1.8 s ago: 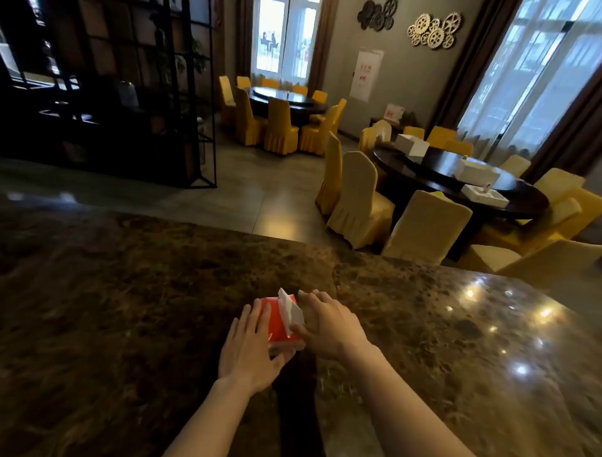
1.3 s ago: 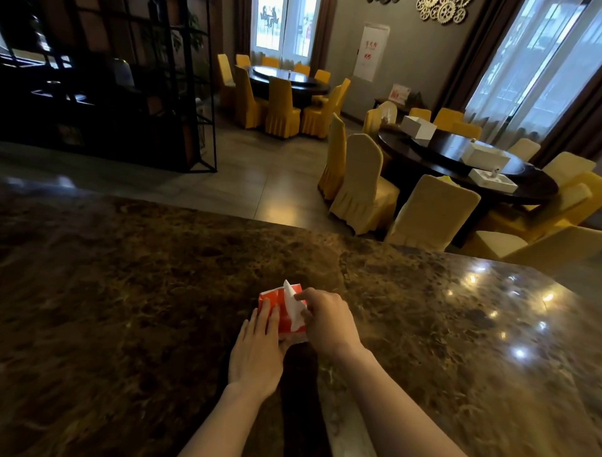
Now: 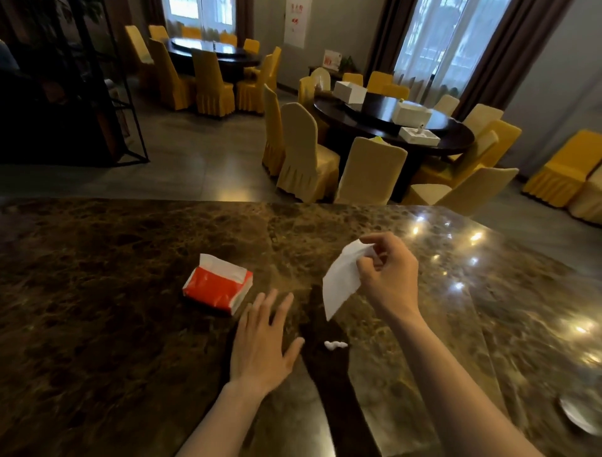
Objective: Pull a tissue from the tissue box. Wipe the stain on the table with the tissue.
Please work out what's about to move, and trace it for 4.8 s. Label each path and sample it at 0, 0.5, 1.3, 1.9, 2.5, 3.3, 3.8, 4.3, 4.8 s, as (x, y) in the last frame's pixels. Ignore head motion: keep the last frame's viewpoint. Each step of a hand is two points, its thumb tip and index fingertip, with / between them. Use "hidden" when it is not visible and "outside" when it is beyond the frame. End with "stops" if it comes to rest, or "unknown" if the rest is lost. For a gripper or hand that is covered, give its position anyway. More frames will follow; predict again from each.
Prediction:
white tissue: (342, 276) (368, 339) (344, 341) (358, 333) (318, 341) (349, 329) (367, 331) (351, 327) (299, 362)
left hand: (303, 336)/(288, 292) (302, 345)/(285, 308) (292, 343)/(285, 309) (291, 342)/(283, 308) (272, 342)/(256, 307) stops
right hand: (364, 256)/(362, 238) (344, 344)/(337, 307) (336, 354)/(337, 324) (358, 343)/(350, 329) (305, 361)/(300, 332) (359, 327)/(353, 321) (376, 352)/(374, 341) (357, 332)/(360, 348) (308, 367)/(306, 371)

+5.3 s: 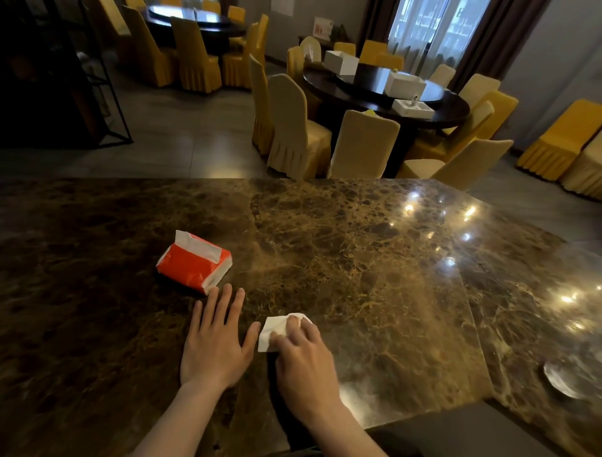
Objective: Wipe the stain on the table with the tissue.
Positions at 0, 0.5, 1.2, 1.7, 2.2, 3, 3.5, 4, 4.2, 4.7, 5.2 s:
white tissue: (279, 330) (299, 318) (286, 329) (295, 324) (371, 301) (358, 300) (329, 306) (272, 334) (352, 308) (328, 281) (345, 298)
right hand: (280, 349)/(274, 343) (297, 334)/(292, 328) (287, 348)/(280, 345) (291, 334)/(288, 334) (380, 307)/(374, 292) (361, 307)/(363, 280) (336, 323)/(322, 312) (275, 346)/(262, 344) (358, 319)/(345, 316) (336, 288)/(329, 276) (351, 306)/(342, 295)

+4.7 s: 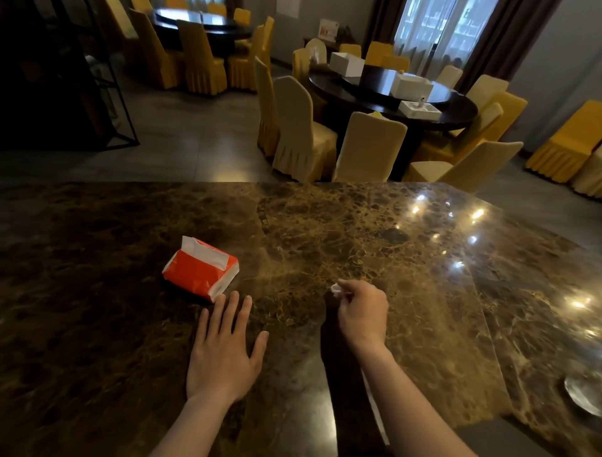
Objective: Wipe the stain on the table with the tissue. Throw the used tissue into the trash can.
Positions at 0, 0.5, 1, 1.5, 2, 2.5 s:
white tissue: (338, 289) (355, 307) (285, 357) (332, 332) (293, 397) outside
left hand: (264, 329)/(245, 293) (264, 330)/(245, 294) (262, 330)/(244, 295) (263, 328)/(245, 294) (262, 341)/(241, 300) (240, 370)/(222, 324)
right hand: (346, 297)/(338, 284) (361, 315)/(352, 304) (298, 357)/(282, 350) (345, 342)/(328, 321) (305, 401)/(286, 383) outside

